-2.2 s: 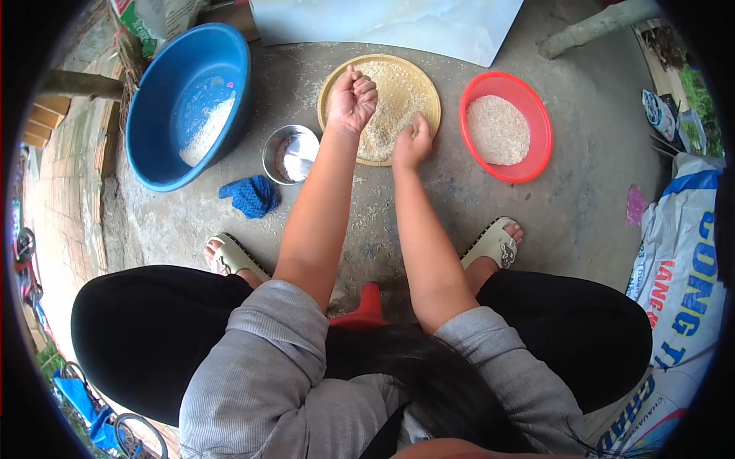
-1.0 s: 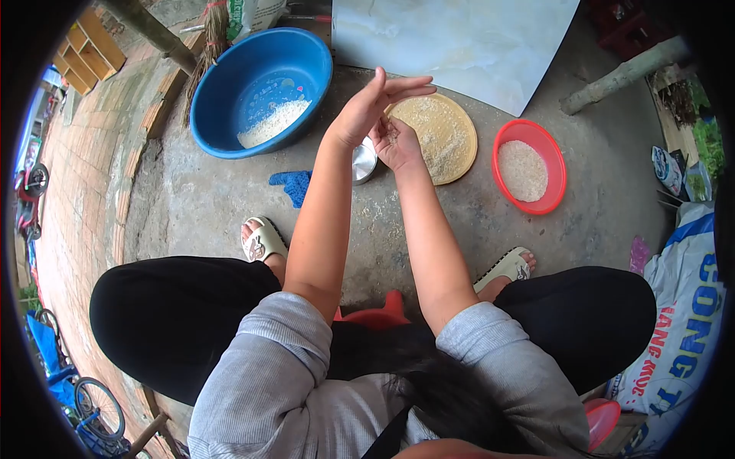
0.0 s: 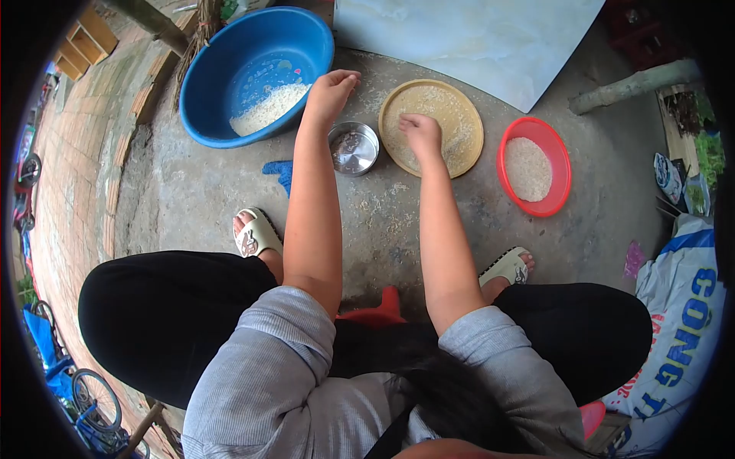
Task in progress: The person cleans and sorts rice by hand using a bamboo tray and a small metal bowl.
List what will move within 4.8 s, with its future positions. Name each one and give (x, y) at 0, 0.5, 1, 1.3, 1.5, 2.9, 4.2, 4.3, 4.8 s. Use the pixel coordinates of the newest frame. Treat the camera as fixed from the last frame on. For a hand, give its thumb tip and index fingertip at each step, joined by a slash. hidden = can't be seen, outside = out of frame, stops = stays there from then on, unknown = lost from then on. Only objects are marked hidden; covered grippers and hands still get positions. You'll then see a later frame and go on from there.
left hand: (353, 78)/(359, 75) (430, 150)/(437, 136) (430, 131)/(429, 130) (450, 141)/(450, 132) (437, 131)/(438, 115) (447, 165)/(435, 127) (473, 137)/(460, 138) (470, 134)/(459, 138) (416, 100)/(417, 112)
right hand: (402, 122)/(399, 116) (469, 155)/(469, 149) (461, 149)/(458, 146) (449, 138)/(436, 135) (440, 135)/(430, 132) (466, 162)/(466, 148) (480, 159)/(473, 152) (479, 159)/(472, 151) (466, 157)/(461, 151)

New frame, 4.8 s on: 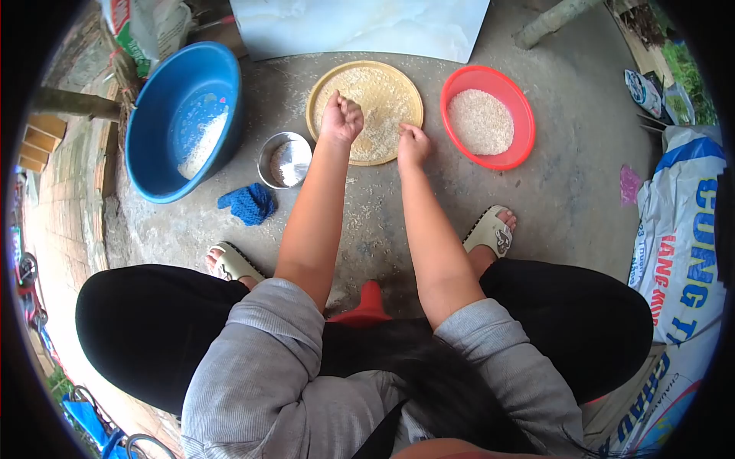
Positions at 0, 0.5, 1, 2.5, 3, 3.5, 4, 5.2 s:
left hand: (334, 90)/(335, 103) (299, 70)/(293, 111) (306, 70)/(298, 113) (322, 108)/(344, 107) (263, 125)/(279, 114) (242, 140)/(260, 139) (278, 140)/(281, 142) (400, 114)/(397, 108)
right hand: (408, 129)/(402, 124) (330, 114)/(306, 121) (324, 120)/(305, 123) (331, 96)/(326, 114) (258, 136)/(262, 137) (268, 149)/(269, 150) (298, 140)/(291, 138) (404, 139)/(414, 119)

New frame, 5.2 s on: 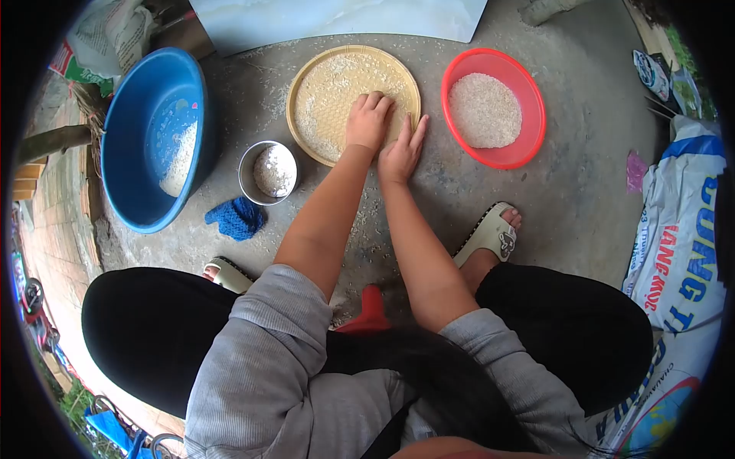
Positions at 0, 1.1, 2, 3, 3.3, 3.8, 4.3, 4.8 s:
left hand: (394, 108)/(390, 101) (249, 101)/(263, 131) (238, 141)/(244, 152) (224, 169)/(234, 185) (210, 163)/(228, 185) (224, 152)/(244, 169) (265, 160)/(262, 150) (373, 155)/(372, 112)
right hand: (400, 137)/(410, 114) (296, 127)/(278, 134) (234, 142)/(245, 159) (261, 149)/(257, 165) (251, 167)/(263, 179) (275, 163)/(274, 165) (306, 144)/(306, 135) (409, 131)/(417, 119)

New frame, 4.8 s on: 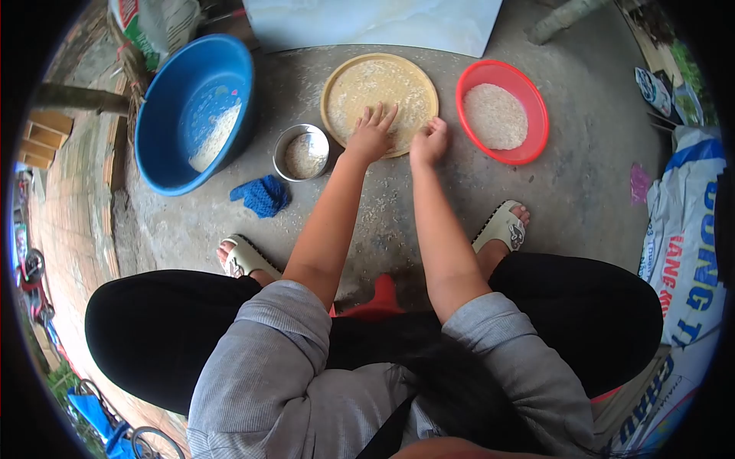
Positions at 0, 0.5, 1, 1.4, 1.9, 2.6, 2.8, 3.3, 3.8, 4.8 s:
round woven bamboo tray: (379, 107) (379, 107) (379, 107) (379, 107) (379, 107) (379, 107) (379, 107) (379, 107) (377, 105) (378, 38)
left hand: (395, 146)/(397, 107) (421, 123)/(418, 93) (425, 91)/(421, 76) (413, 69)/(404, 67) (365, 53)/(369, 61) (332, 59)/(333, 93) (315, 66)/(331, 93) (261, 121)/(262, 118) (331, 128)/(326, 117) (267, 37)/(291, 34)
right hand: (428, 128)/(435, 118) (431, 125)/(434, 119) (434, 123)/(434, 120) (435, 119)/(435, 117) (434, 118)/(434, 118) (351, 96)/(339, 92) (326, 84)/(313, 81) (284, 135)/(292, 134) (395, 118)/(396, 112) (456, 42)/(443, 44)

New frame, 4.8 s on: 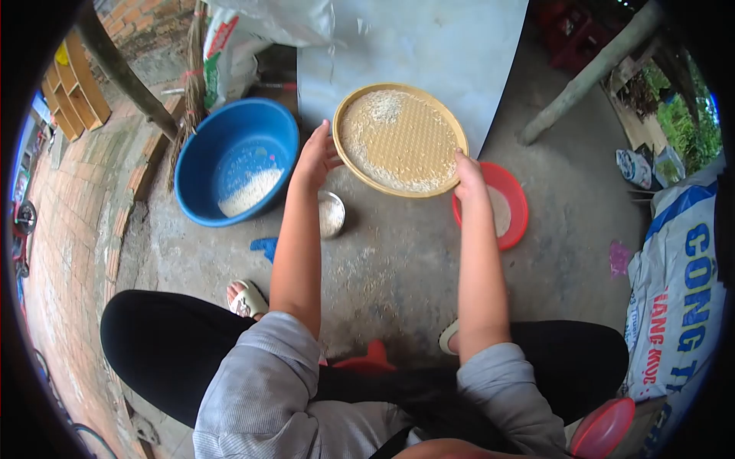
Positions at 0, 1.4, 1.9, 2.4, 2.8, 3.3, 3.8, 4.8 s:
round woven bamboo tray: (400, 140) (400, 145) (376, 138) (383, 132) (398, 131) (397, 132) (359, 139) (402, 146)
left hand: (326, 122)/(340, 124) (323, 95)/(324, 104) (306, 96)/(312, 104) (307, 91)/(312, 95) (319, 94)/(321, 100) (318, 93)/(322, 97) (296, 94)/(306, 94) (329, 105)/(332, 108)
right hand: (456, 148)/(447, 149) (469, 127)/(463, 137) (457, 125)/(452, 139) (459, 115)/(452, 124) (469, 108)/(461, 119) (469, 109)/(463, 121) (449, 125)/(448, 147) (472, 125)/(472, 148)

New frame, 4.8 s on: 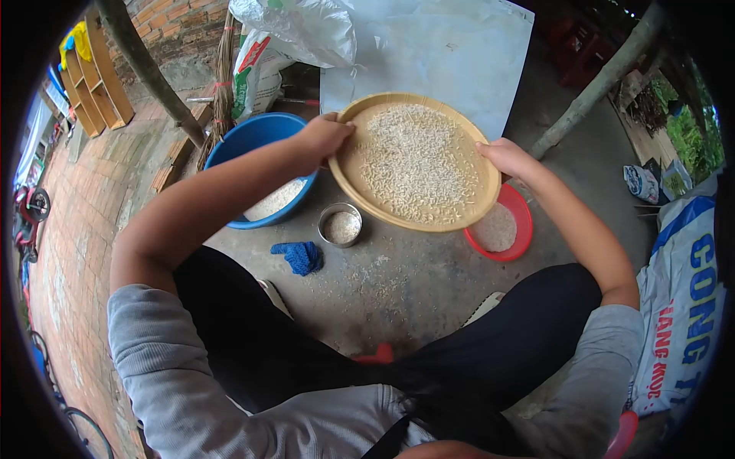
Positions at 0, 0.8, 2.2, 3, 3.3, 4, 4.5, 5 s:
round woven bamboo tray: (415, 162) (406, 160) (420, 161) (406, 157) (425, 161) (413, 154) (417, 159) (383, 150)
left hand: (354, 124)/(355, 127) (345, 126)/(348, 128) (354, 127)/(354, 128) (344, 129)/(346, 126) (362, 137)/(363, 135) (346, 131)/(347, 128) (352, 135)/(353, 137) (329, 119)/(332, 121)
right hand: (476, 143)/(476, 164) (474, 147)/(475, 167) (477, 144)/(474, 159) (469, 143)/(465, 159) (478, 139)/(473, 152) (476, 134)/(470, 148) (475, 140)/(471, 152) (463, 143)/(465, 159)

